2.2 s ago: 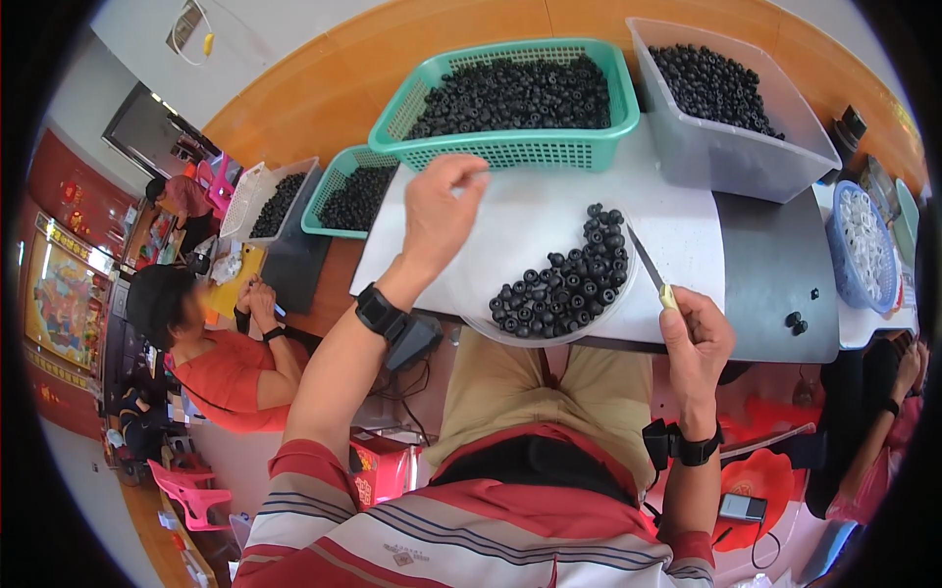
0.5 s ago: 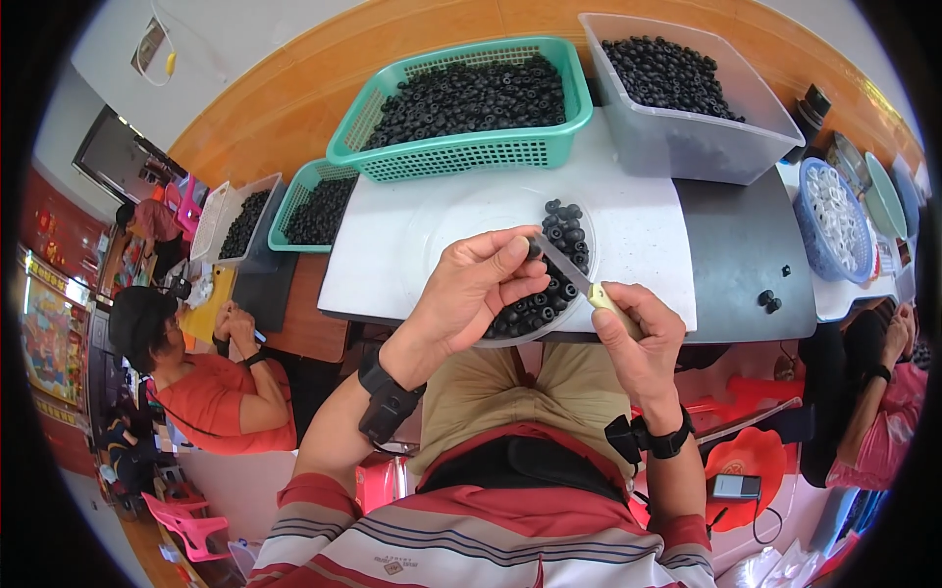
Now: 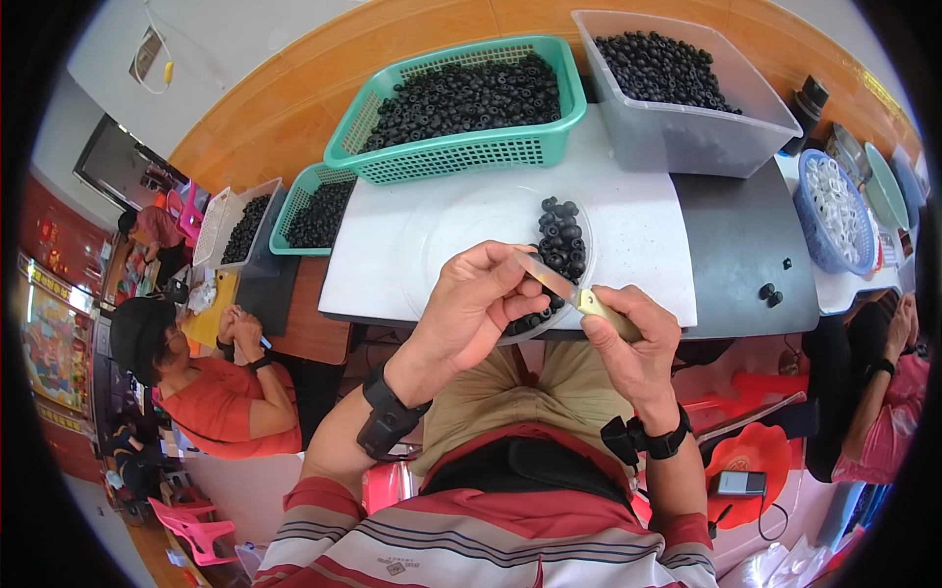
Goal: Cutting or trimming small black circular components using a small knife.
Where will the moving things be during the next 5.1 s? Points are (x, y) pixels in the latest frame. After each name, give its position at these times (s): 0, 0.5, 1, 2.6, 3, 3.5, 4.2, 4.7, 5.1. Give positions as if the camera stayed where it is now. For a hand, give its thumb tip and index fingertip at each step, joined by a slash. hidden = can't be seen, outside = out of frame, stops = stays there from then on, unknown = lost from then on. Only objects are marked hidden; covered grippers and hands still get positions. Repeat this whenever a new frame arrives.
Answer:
small knife with pale yellow handle: (580, 298) (589, 303) (608, 278) (622, 269) (623, 270) (627, 270) (624, 266) (581, 294) (572, 305)
small black round component: hidden hidden hidden (517, 242) (514, 241) (506, 237) (513, 238) (525, 256) (524, 265)
left hand: (512, 258)/(529, 256) (510, 255)/(529, 253) (505, 250)/(520, 246) (517, 250)/(523, 234) (510, 249)/(516, 232) (504, 245)/(511, 232) (512, 248)/(515, 234) (508, 260)/(517, 242) (498, 275)/(515, 252)
right hand: (584, 321)/(595, 293) (591, 328)/(603, 295) (611, 302)/(619, 280) (627, 294)/(629, 271) (628, 292)/(629, 271) (631, 292)/(632, 270) (629, 290)/(630, 269) (586, 319)/(595, 295) (575, 329)/(589, 299)

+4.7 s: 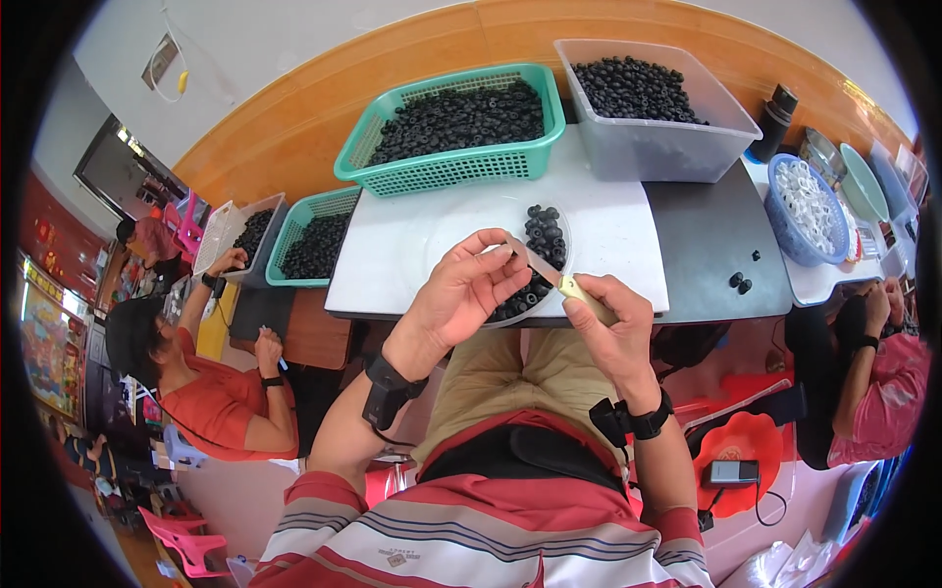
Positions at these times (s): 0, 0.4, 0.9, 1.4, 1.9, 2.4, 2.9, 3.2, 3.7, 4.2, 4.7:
small knife with pale yellow handle: (562, 282) (555, 290) (585, 264) (602, 269) (620, 276) (616, 282) (616, 287) (614, 288) (582, 288) (568, 296) (598, 277)
small black round component: (514, 250) (512, 255) (500, 256) (472, 214) hidden hidden hidden hidden hidden hidden hidden
left hand: (499, 252)/(507, 238) (490, 264)/(505, 245) (483, 262)/(500, 248) (459, 218)/(463, 205) (438, 186)/(430, 170) (511, 266)/(512, 255) (510, 271)/(512, 258) (510, 261)/(510, 252) (505, 251)/(513, 241) (511, 262)/(523, 249) (508, 276)/(517, 274)
right hand: (568, 303)/(575, 282) (558, 311)/(569, 284) (591, 287)/(595, 268) (604, 290)/(609, 273) (622, 296)/(624, 282) (618, 303)/(622, 287) (616, 308)/(621, 291) (613, 310)/(618, 292) (584, 310)/(590, 291) (569, 321)/(581, 294) (601, 300)/(609, 280)

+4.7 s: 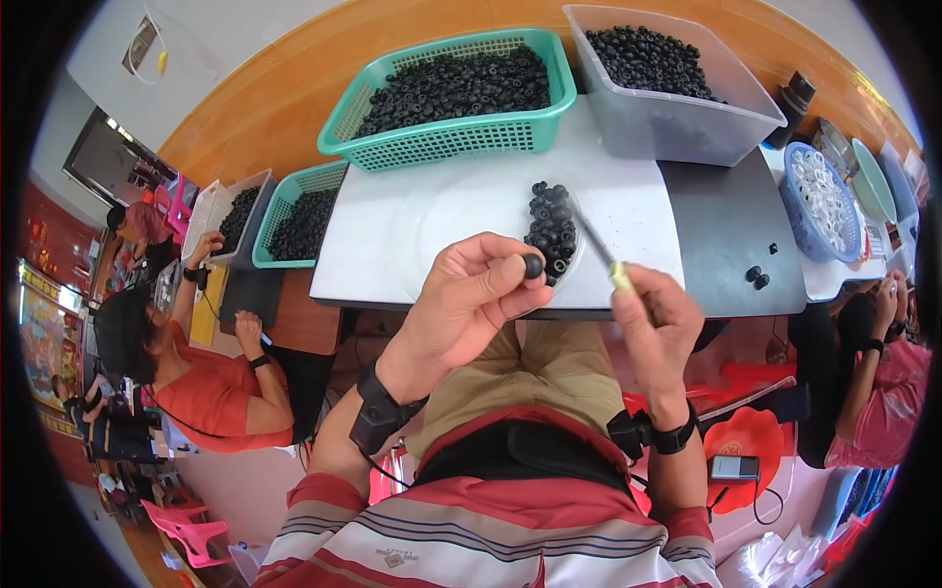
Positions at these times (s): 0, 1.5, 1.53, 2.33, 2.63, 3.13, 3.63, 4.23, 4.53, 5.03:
small knife with pale yellow handle: (614, 268) (636, 274) (635, 274) (635, 279) (630, 277) (581, 283) (576, 292) (618, 265) (578, 298) (620, 281)
small black round component: hidden hidden hidden (503, 235) (513, 230) (523, 238) (536, 248) (530, 255) (533, 253) (498, 217)
left hand: (514, 268)/(524, 265) (462, 184)/(459, 173) (480, 208)/(479, 197) (499, 245)/(507, 231) (508, 243)/(517, 232) (511, 231)/(519, 223) (514, 244)/(533, 236) (509, 254)/(527, 245) (512, 245)/(532, 240) (488, 219)/(489, 212)
right hand: (616, 294)/(625, 271) (635, 299)/(641, 278) (637, 299)/(642, 278) (636, 303)/(642, 282) (629, 301)/(637, 278) (581, 312)/(594, 283) (577, 318)/(595, 285) (618, 290)/(630, 267) (581, 323)/(599, 289) (618, 304)/(631, 282)

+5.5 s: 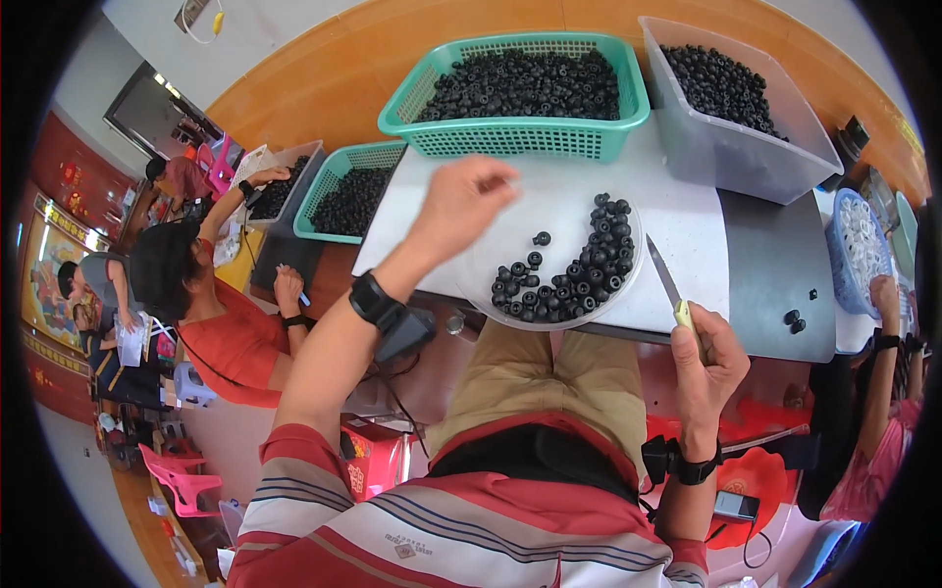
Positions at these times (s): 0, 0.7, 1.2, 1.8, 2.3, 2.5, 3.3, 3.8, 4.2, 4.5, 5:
small knife with pale yellow handle: (679, 306) (682, 312) (648, 308) (637, 313) (688, 287) (665, 307) (639, 331) (665, 313) (679, 320) (688, 318) (677, 323)
small black round component: (542, 238) (556, 233) (587, 250) (610, 268) (608, 312) (600, 280) (599, 282) (598, 269) hidden hidden hidden
left hand: (511, 193)/(509, 178) (556, 243)/(558, 233) (573, 249)/(583, 239) (588, 268)/(605, 255) (587, 295)/(605, 287) (579, 278)/(595, 270) (577, 277)/(597, 264) (576, 265)/(589, 254) (498, 101)/(493, 90) (536, 214)/(537, 202) (536, 274)/(545, 258)
right hand: (676, 331)/(686, 311) (677, 339)/(687, 317) (643, 333)/(659, 310) (631, 339)/(653, 309) (683, 308)/(693, 292) (662, 330)/(676, 304) (640, 355)/(661, 322) (661, 340)/(678, 313) (672, 343)/(687, 320) (684, 342)/(696, 320) (673, 348)/(685, 323)

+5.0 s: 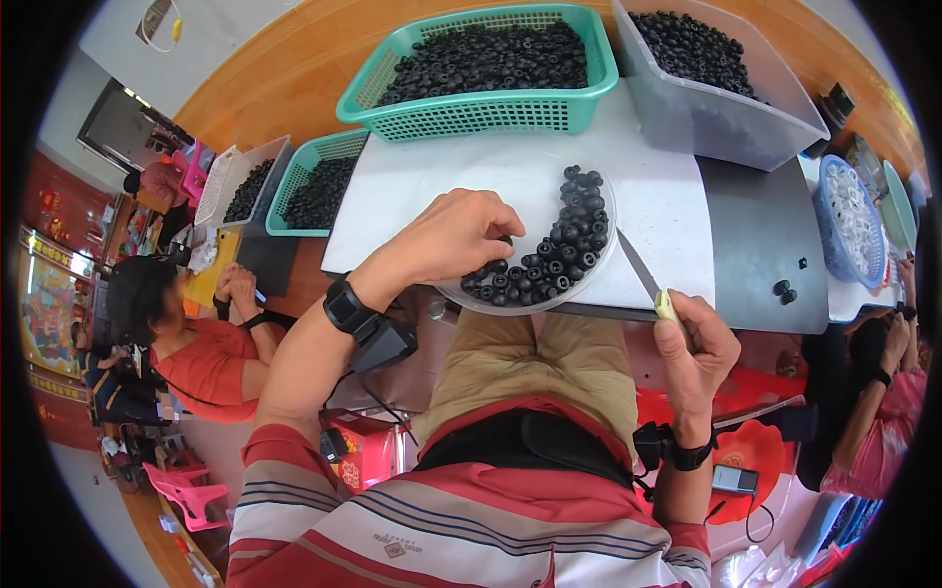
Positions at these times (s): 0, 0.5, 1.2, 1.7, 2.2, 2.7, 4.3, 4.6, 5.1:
small knife with pale yellow handle: (659, 298) (667, 298) (658, 295) (600, 294) (614, 274) (602, 306) (659, 309) (656, 306) (639, 299)
small black round component: (505, 243) (510, 221) (524, 221) (551, 239) (563, 280) (568, 268) hidden hidden hidden
small black round component: hidden hidden hidden hidden hidden hidden (492, 248) (499, 240) (516, 230)
left hand: (506, 253)/(514, 236) (512, 229)/(517, 218) (520, 229)/(531, 212) (527, 243)/(544, 220) (537, 276)/(557, 263) (538, 272)/(556, 252) (488, 256)/(496, 241) (495, 250)/(504, 238) (517, 238)/(522, 225)
right hand: (656, 325)/(668, 298) (663, 324)/(672, 298) (655, 321)/(665, 294) (601, 322)/(617, 289) (614, 302)/(629, 275) (602, 336)/(622, 298) (655, 334)/(667, 307) (654, 332)/(665, 305) (637, 327)/(650, 297)

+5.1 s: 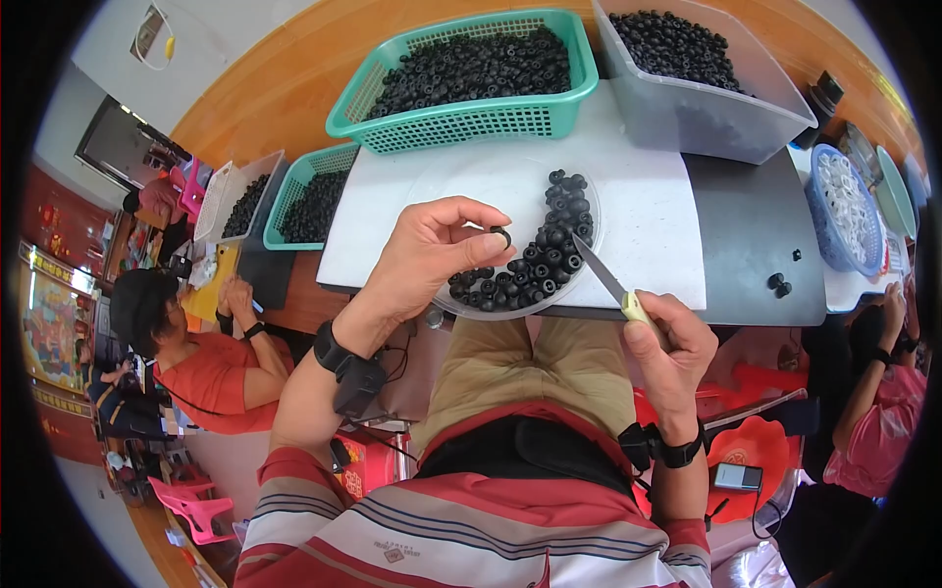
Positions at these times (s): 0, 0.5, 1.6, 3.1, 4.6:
small knife with pale yellow handle: (626, 300) (576, 304) (586, 312) (645, 271) (623, 291)
small black round component: (499, 237) (526, 250) (542, 270) hidden hidden
small black round component: hidden hidden (463, 260) (463, 260) (488, 241)
left hand: (500, 245)/(505, 232) (501, 250)/(519, 235) (514, 275)/(540, 254) (393, 98)/(383, 88) (482, 246)/(489, 229)
right hand: (624, 327)/(637, 297) (581, 334)/(597, 298) (589, 342)/(610, 304) (647, 297)/(651, 278) (622, 319)/(632, 293)

